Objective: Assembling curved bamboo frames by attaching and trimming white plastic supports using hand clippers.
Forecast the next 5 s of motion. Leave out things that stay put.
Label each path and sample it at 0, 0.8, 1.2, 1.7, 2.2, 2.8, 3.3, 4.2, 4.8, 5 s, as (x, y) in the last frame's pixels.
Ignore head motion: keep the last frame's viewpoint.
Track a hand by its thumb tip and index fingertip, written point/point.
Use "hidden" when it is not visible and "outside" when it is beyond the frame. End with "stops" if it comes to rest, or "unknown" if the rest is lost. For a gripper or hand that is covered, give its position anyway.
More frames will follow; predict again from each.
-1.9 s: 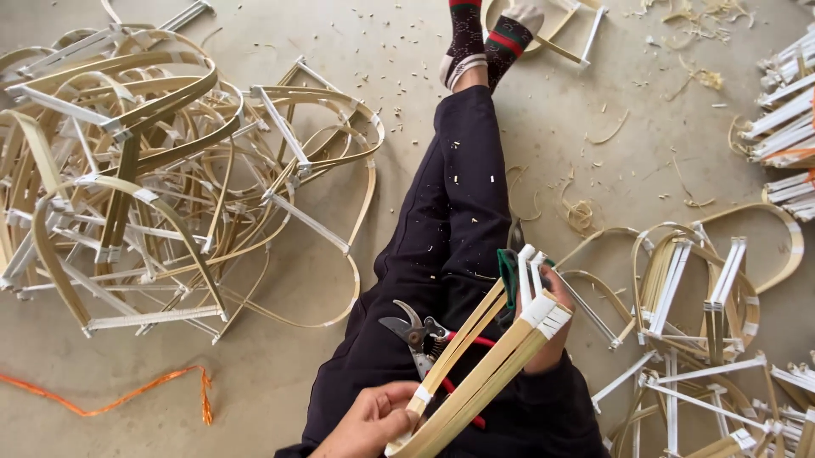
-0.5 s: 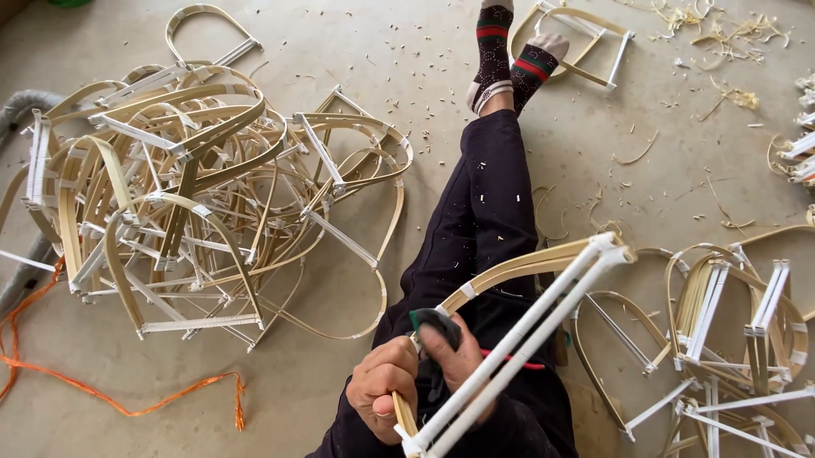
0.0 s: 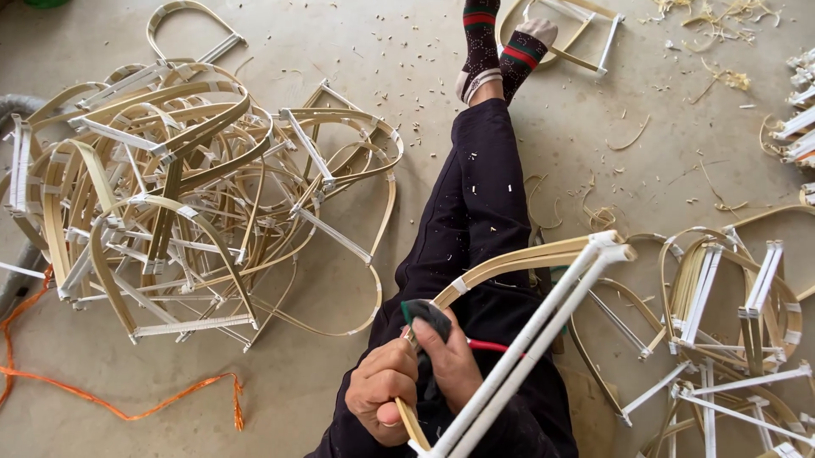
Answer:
curved bamboo frame with white supports: (499, 324) (489, 320) (500, 315) (497, 295) (522, 303) (507, 320) (498, 317) (493, 360) (430, 325) (455, 310)
dark green sanding cloth: (427, 321) (455, 314) (457, 305) (458, 308) (461, 311) (533, 245) (537, 251) hidden hidden hidden
dark-bladed knife: (535, 258) (535, 258) (535, 258) (535, 258) (535, 258) (535, 258) (535, 258) (535, 258) (535, 258) (520, 273)
left hand: (390, 416)/(412, 393) (378, 407)/(405, 392) (409, 409)/(423, 402) (421, 358)/(429, 371) (466, 403)/(463, 403) (441, 407)/(437, 412) (426, 396)/(421, 383) (454, 346)/(478, 360) (412, 334)/(429, 329) (413, 322)/(431, 319)
right hand: (422, 320)/(415, 312) (441, 309)/(434, 298) (451, 306)/(457, 309) (452, 314)/(455, 318) (451, 309)/(451, 300) (522, 256)/(524, 251) (545, 257)/(553, 252) (476, 333)/(478, 312) (544, 244)/(553, 234) (537, 259)/(545, 247)

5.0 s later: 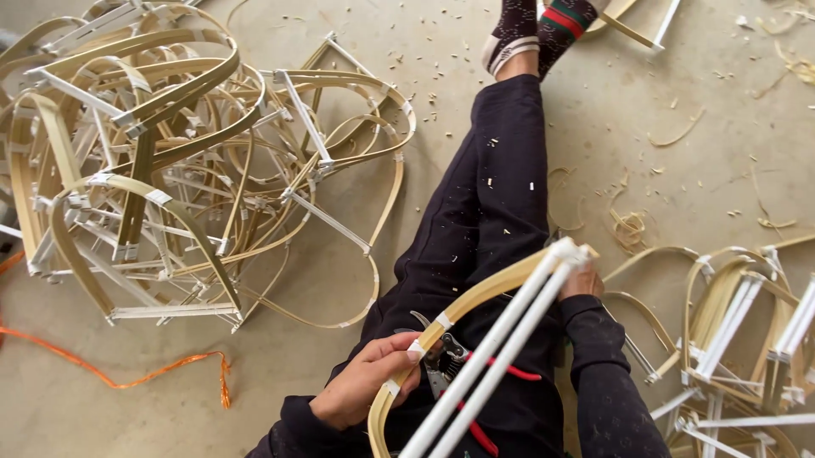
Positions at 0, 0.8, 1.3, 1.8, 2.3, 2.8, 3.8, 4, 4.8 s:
curved bamboo frame with white supports: (465, 343) (481, 334) (486, 352) (495, 361) (489, 357) (514, 375) (482, 391) (455, 383) (456, 377)
dark-bladed knife: (544, 303) (466, 374) (464, 382) (474, 379) (477, 381) (495, 373) (460, 401) (461, 400) (488, 414)
left hand: (416, 354)/(437, 349) (429, 341)/(450, 332) (431, 355)/(451, 343) (432, 357)/(453, 345) (434, 358)/(455, 351) (433, 376)/(455, 365) (434, 373)/(447, 368) stops
right hand: (558, 263)/(570, 250) (458, 373)/(451, 322) (460, 373)/(449, 338) (464, 373)/(448, 337) (463, 374)/(449, 342) (483, 356)/(480, 315) (450, 390)/(441, 349) (460, 384)/(453, 353) (454, 384)/(449, 343)

